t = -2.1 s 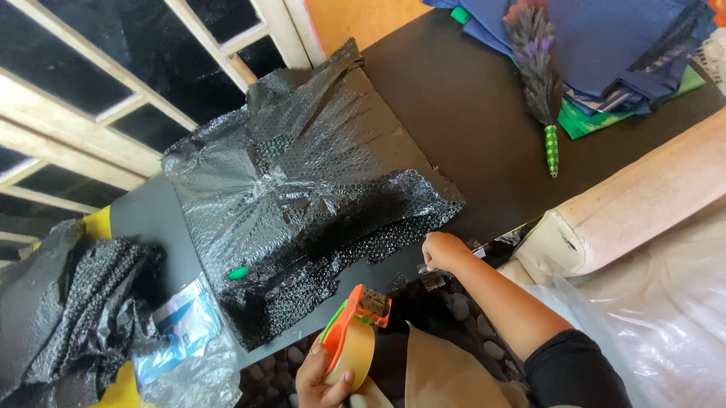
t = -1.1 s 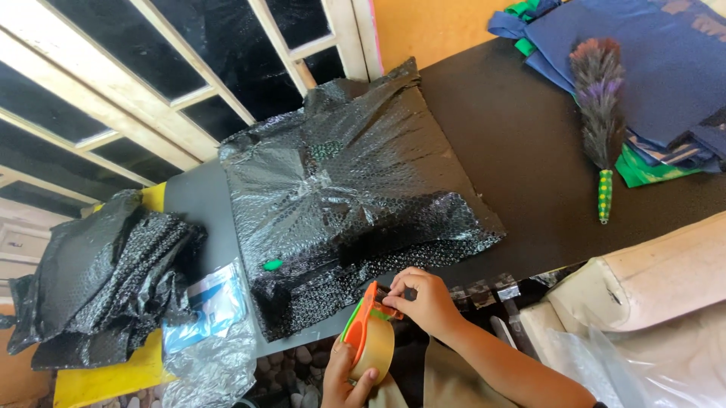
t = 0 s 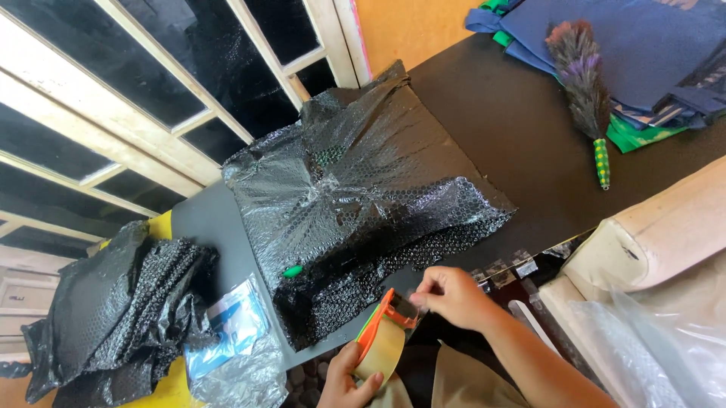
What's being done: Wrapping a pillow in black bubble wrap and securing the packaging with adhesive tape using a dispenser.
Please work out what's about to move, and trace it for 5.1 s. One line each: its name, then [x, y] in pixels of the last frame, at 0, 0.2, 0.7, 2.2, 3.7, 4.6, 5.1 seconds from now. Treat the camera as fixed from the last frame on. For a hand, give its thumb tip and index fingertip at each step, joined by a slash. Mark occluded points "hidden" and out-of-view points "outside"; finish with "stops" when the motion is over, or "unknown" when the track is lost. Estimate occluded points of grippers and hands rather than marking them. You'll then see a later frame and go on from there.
orange tape dispenser with tape roll: [382, 338] [388, 333] [403, 323] [365, 324] [373, 325] [391, 308] [385, 318]
strip of clear tape: [415, 309] [430, 282] [424, 285] [463, 291] [452, 283] hidden hidden
left hand: [380, 369]/[358, 370] [384, 360]/[369, 363] [395, 344]/[372, 352] [364, 346]/[360, 347] [375, 350]/[358, 360] [397, 337]/[376, 339] [384, 344]/[373, 342]
right hand: [412, 300]/[419, 302] [437, 264]/[449, 267] [417, 272]/[430, 272] [455, 288]/[453, 289] [393, 296]/[400, 297] [425, 266]/[438, 267] [429, 249]/[443, 252]

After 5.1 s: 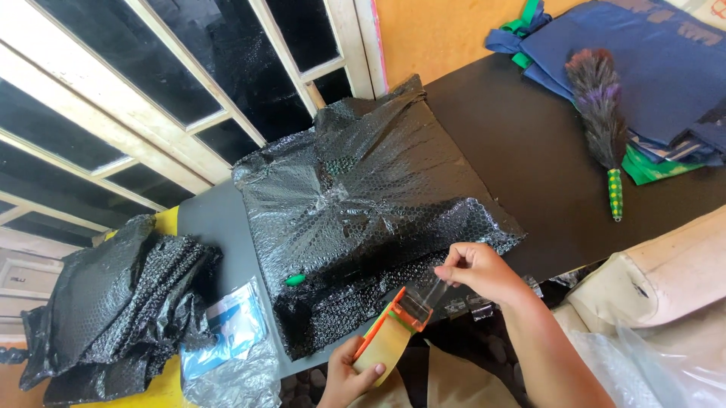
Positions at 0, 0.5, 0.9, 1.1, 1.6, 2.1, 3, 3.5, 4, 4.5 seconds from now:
orange tape dispenser with tape roll: [386, 335] [391, 347] [387, 339] [378, 333] [354, 363] [325, 394] [359, 387] [377, 382] [393, 379] [389, 390]
strip of clear tape: [434, 291] [426, 303] [421, 321] [425, 308] [434, 331] [433, 323] [433, 323] [433, 323] hidden hidden
left hand: [383, 363]/[371, 359] [382, 374]/[366, 374] [386, 372]/[363, 370] [375, 369]/[356, 353] [349, 390]/[331, 396] outside/[317, 397] outside [382, 405]/outside outside outside
right hand: [436, 270]/[449, 274] [422, 286]/[441, 289] [415, 325]/[422, 317] [421, 299]/[424, 297] [430, 321]/[429, 321] [421, 311]/[423, 289] [376, 351]/[384, 354] [394, 352]/[404, 356] [417, 335]/[427, 336] [413, 318]/[428, 319]

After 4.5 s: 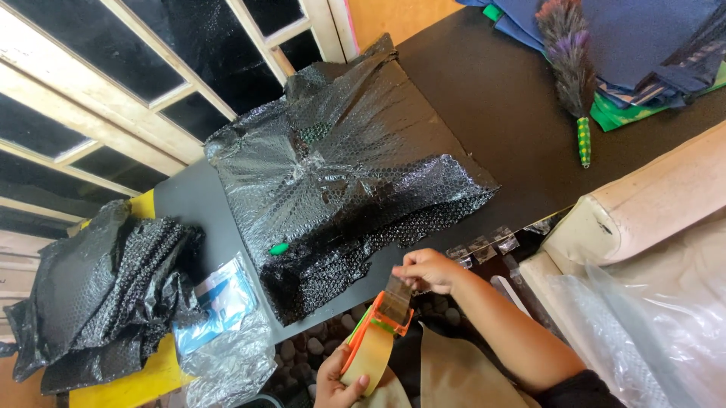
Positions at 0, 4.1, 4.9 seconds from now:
orange tape dispenser with tape roll: [372, 340] [218, 328] [218, 328]
strip of clear tape: [398, 291] [386, 279] [386, 279]
right hand: [394, 275]/[407, 274] [363, 258]/[356, 252] [381, 252]/[372, 237]

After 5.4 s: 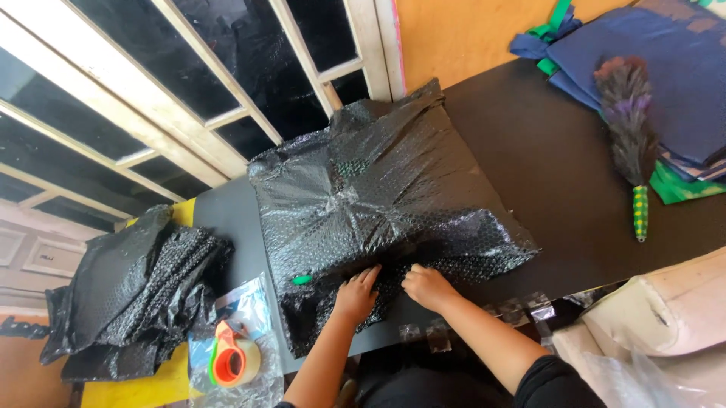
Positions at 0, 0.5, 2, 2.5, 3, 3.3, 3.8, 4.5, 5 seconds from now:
strip of clear tape: hidden hidden hidden hidden [567, 306] [556, 303] [409, 285] [403, 256] [402, 257]
left hand: [378, 296]/[379, 267] [383, 307]/[379, 267] [374, 267]/[380, 269] [379, 268]/[393, 260] [375, 265]/[393, 259] [372, 263]/[392, 259] [377, 265]/[393, 259] [378, 266]/[392, 260] [398, 261]/[389, 263]
right hand: [405, 295]/[410, 291] [413, 283]/[404, 277] [400, 279]/[390, 265] [418, 274]/[408, 258] [555, 303]/[566, 306] [548, 308]/[552, 306] [416, 286]/[419, 278] [398, 258]/[405, 255] [400, 257]/[407, 255]

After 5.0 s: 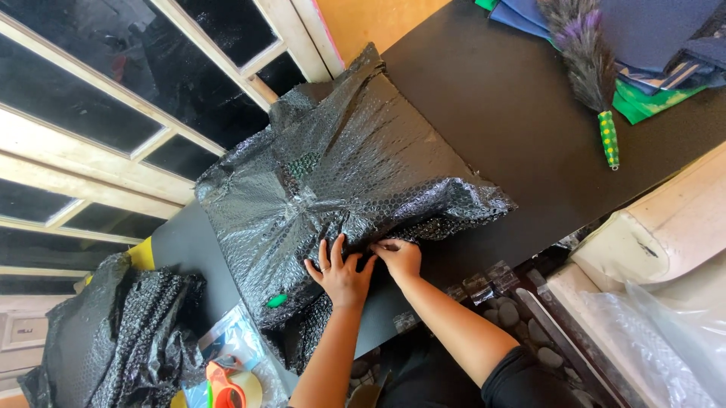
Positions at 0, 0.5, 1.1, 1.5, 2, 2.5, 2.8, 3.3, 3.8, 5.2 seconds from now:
pillow in black bubble wrap: [337, 198] [337, 198] [337, 198] [337, 198] [337, 198] [337, 198] [337, 198] [337, 198] [324, 192] [329, 193]
left hand: [368, 255]/[359, 258] [362, 247]/[351, 263] [366, 248]/[348, 253] [285, 349]/[273, 349] [292, 365]/[272, 361] [298, 348]/[295, 344] [296, 333]/[296, 318] [296, 329]/[292, 316] [277, 326]/[263, 324] [267, 290]/[242, 291]
right hand: [371, 247]/[378, 243] [379, 247]/[396, 248] [389, 250]/[401, 249] [408, 250]/[390, 239] [413, 261]/[398, 261] [326, 359]/[300, 326] [332, 347]/[326, 328] [287, 333]/[288, 335] [264, 310]/[259, 309] [477, 253]/[481, 245]

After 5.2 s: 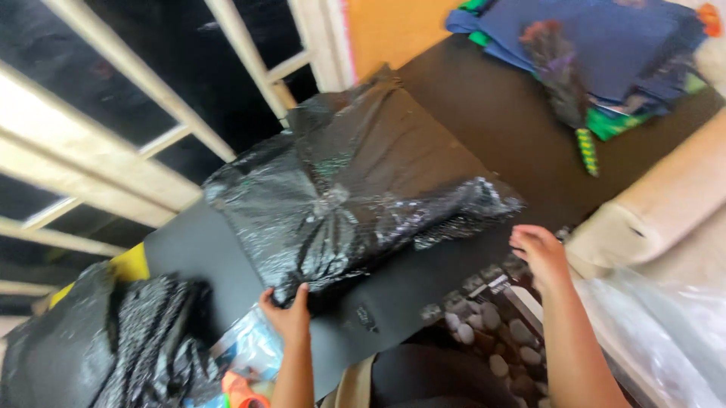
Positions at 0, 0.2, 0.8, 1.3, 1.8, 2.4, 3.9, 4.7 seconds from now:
pillow in black bubble wrap: [354, 193] [353, 190] [356, 193] [362, 186] [363, 181] [358, 185] [357, 179] [341, 191]
strip of clear tape: [514, 264] [514, 264] [517, 258] [315, 297] [304, 277] [289, 293] hidden hidden
left hand: [303, 286]/[273, 289] [302, 285]/[275, 290] [304, 287]/[272, 290] [307, 286]/[271, 289] [311, 288]/[274, 287] [315, 290]/[275, 287] [325, 283]/[295, 273] [463, 228]/[475, 212]
right hand: [513, 236]/[512, 231] [550, 275]/[545, 270] [518, 262]/[519, 265] [321, 298]/[322, 289] [309, 281]/[313, 271] [301, 293]/[306, 287] [403, 246]/[397, 216] [493, 208]/[499, 195]

